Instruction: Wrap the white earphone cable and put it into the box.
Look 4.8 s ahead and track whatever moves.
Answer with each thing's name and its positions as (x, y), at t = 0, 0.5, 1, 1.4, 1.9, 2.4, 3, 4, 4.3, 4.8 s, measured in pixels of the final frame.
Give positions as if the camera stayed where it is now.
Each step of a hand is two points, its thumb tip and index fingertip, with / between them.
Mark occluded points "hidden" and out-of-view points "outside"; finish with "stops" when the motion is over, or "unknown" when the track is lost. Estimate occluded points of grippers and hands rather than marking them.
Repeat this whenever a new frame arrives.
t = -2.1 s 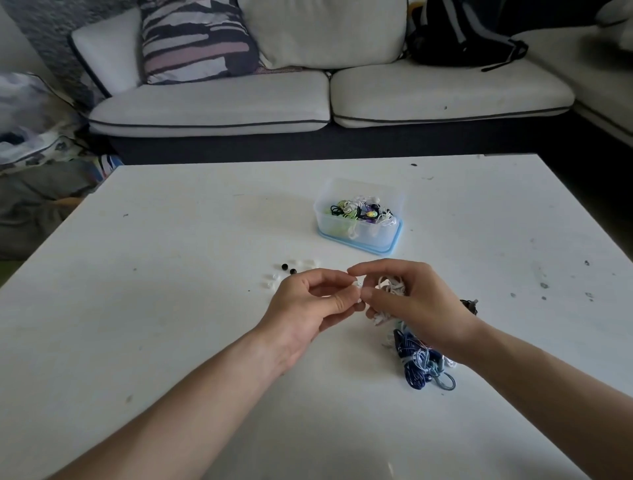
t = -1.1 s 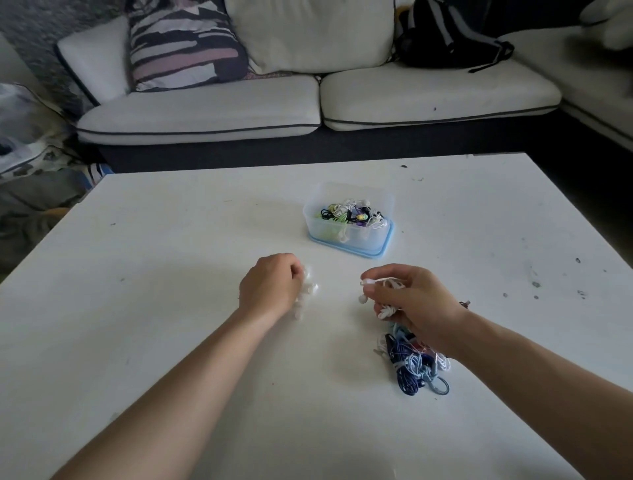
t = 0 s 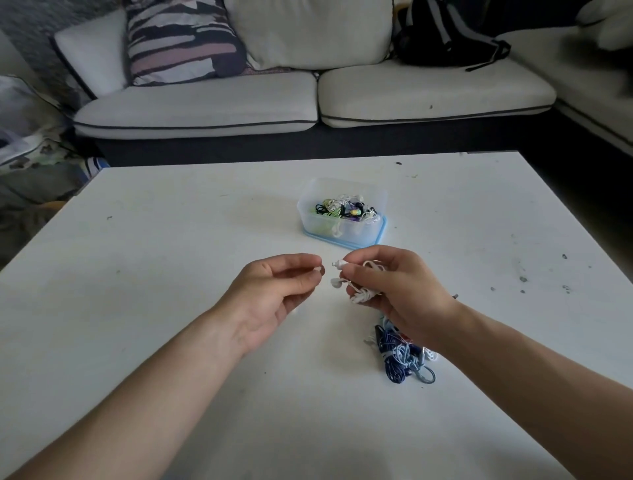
white earphones: (364, 283) (368, 285) (367, 285) (372, 288) (374, 290) (374, 289) (375, 290) (364, 304) (376, 301) (375, 305)
translucent white ear tip: (321, 269) (330, 265) (332, 267) (334, 274) (337, 277) (340, 276) (342, 275) (341, 280) hidden hidden
left hand: (318, 282)/(320, 266) (325, 273)/(329, 255) (326, 275)/(333, 261) (331, 281)/(335, 267) (334, 284)/(336, 270) (336, 283)/(340, 269) (338, 283)/(340, 269) (338, 280)/(338, 279) (290, 264)/(297, 263) (298, 280)/(310, 280)
right hand: (342, 272)/(344, 267) (345, 269)/(343, 269) (345, 268)/(347, 270) (347, 276)/(344, 275) (348, 277)/(346, 278) (353, 278)/(346, 277) (353, 278)/(347, 277) (342, 286)/(342, 280) (358, 281)/(359, 280) (356, 284)/(356, 283)

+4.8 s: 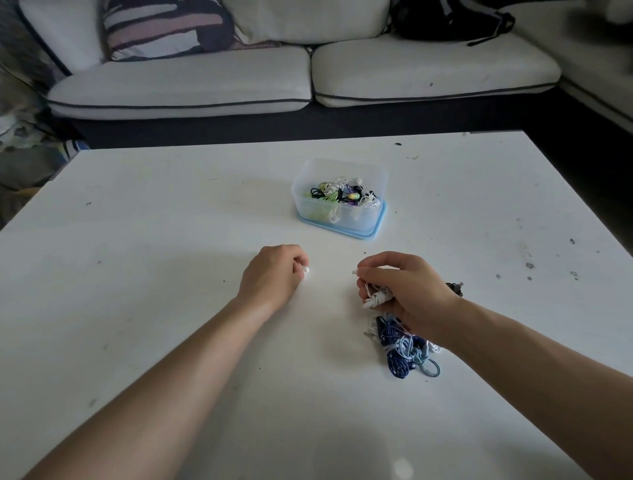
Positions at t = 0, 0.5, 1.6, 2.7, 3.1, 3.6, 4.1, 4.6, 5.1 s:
white earphones: (377, 295) (378, 293) (368, 285) (370, 284) (371, 287) (373, 288) (374, 290) (374, 292) (375, 281)
translucent white ear tip: hidden hidden (319, 259) (335, 258) (338, 266) (341, 267) (341, 268) (344, 268) (352, 250)
left hand: (294, 269)/(306, 268) (306, 276)/(314, 274) (318, 262)/(320, 255) (333, 265)/(333, 251) (337, 275)/(338, 260) (338, 277)/(337, 261) (339, 277)/(338, 262) (341, 277)/(340, 263) (363, 281)/(360, 269)
right hand: (356, 273)/(356, 272) (357, 272)/(359, 270) (347, 259)/(345, 257) (346, 261)/(346, 261) (350, 269)/(342, 264) (350, 271)/(345, 269) (351, 272)/(346, 270) (355, 275)/(348, 271) (358, 256)/(355, 256)

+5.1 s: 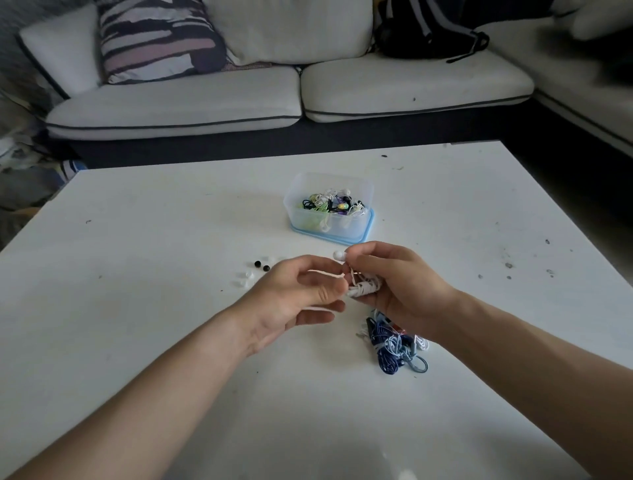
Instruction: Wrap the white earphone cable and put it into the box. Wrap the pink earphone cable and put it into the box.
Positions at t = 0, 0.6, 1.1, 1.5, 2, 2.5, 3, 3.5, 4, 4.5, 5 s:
white earphones: (362, 283) (355, 247) (337, 190) (344, 203) stops
pink earphones: (402, 319) (402, 319) (402, 319) (402, 319) (422, 336) (421, 297) (386, 264) (389, 249) (363, 279) (371, 318) (371, 329)
left hand: (349, 282)/(347, 272) (335, 239)/(331, 232) (319, 177)/(324, 174) (334, 210)/(339, 211) (406, 339)/(392, 299) (393, 329)/(377, 298) (378, 293)/(392, 268) (361, 267)/(374, 260) (349, 259)/(363, 255) (339, 282)/(351, 270) (351, 276)/(349, 284)
right hand: (345, 260)/(341, 260) (343, 228)/(340, 231) (344, 135)/(337, 159) (362, 187)/(354, 199) (414, 342)/(413, 317) (426, 267)/(425, 271) (399, 241)/(406, 244) (401, 239)/(399, 229) (371, 253)/(365, 243) (360, 257)/(353, 257) (350, 261)/(343, 260)

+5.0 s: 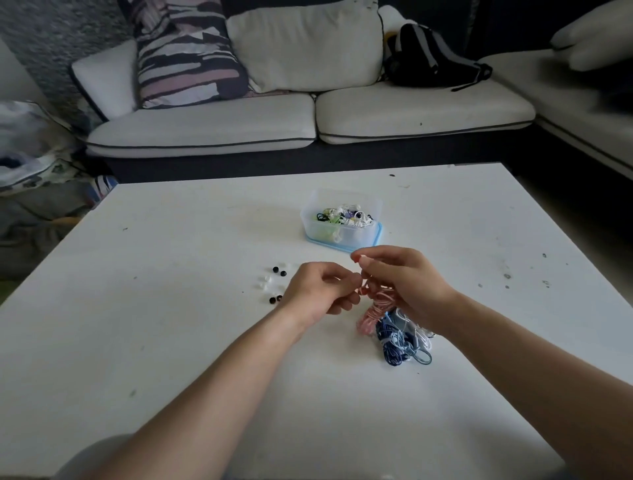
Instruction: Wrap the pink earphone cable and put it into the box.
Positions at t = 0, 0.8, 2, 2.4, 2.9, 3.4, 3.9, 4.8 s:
pink earphones: (376, 312) (369, 311) (359, 308) (364, 306) (369, 304) (370, 304) (369, 302) (372, 297)
translucent white ear tip: hidden hidden (333, 254) (338, 257) (339, 262) stops
left hand: (360, 276)/(358, 284) (262, 281)/(262, 288) (332, 262)/(332, 248) (338, 264)/(333, 252) (337, 267)/(331, 256) stops
right hand: (360, 263)/(353, 262) (350, 274)/(348, 275) (346, 264)/(343, 261) (349, 264)/(347, 262) (350, 269)/(345, 266) (349, 271)/(344, 268) (347, 270)/(344, 266) (348, 268)/(350, 264)

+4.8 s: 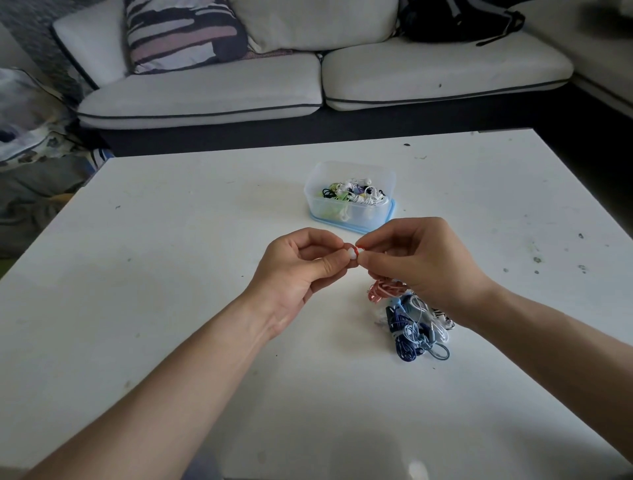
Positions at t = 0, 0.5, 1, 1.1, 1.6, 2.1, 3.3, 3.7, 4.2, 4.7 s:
pink earphones: (386, 289) (388, 290) (387, 291) (384, 294) (384, 297) (383, 298) (383, 299) (383, 301) (379, 300) (371, 295)
translucent white ear tip: (351, 253) (357, 259) (356, 254) (357, 253) (356, 254) (357, 252) (372, 240) (371, 238) (373, 243) (370, 256)
left hand: (350, 258)/(341, 246) (356, 263)/(344, 256) (351, 260)/(336, 249) (351, 259)/(336, 250) (354, 256)/(352, 252) (357, 254)/(354, 250) (355, 265)/(358, 257) (349, 259)/(362, 254) (347, 266)/(362, 260) (343, 275)/(343, 262)
right hand: (358, 257)/(360, 252) (363, 264)/(367, 260) (364, 259)/(358, 253) (365, 262)/(359, 254) (361, 263)/(361, 256) (362, 261)/(356, 254) (378, 245)/(367, 239) (374, 249)/(355, 238) (374, 238)/(360, 243) (372, 251)/(356, 256)

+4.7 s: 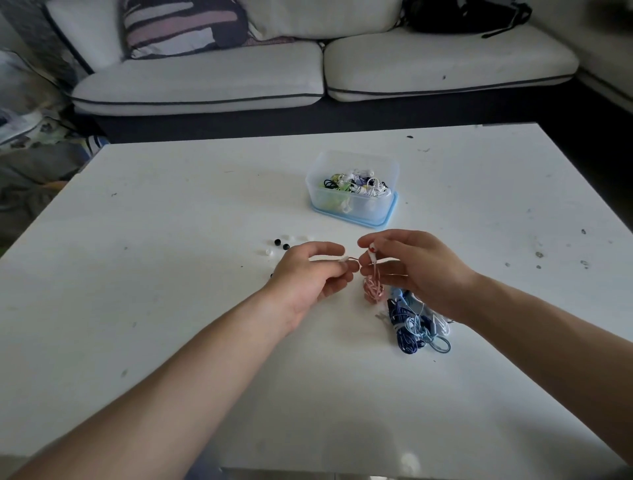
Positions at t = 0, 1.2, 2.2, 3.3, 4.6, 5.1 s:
pink earphones: (374, 287) (372, 288) (377, 286) (362, 294) (370, 291) (368, 293)
left hand: (345, 266)/(346, 252) (341, 246)/(344, 252) (347, 243)/(346, 232) (342, 246)/(346, 232) (352, 254)/(347, 240) (353, 250)/(348, 239)
right hand: (375, 242)/(360, 247) (367, 257)/(364, 252) (374, 244)/(369, 244) (365, 246)/(365, 239) (366, 253)/(368, 246) (366, 251)/(368, 243)

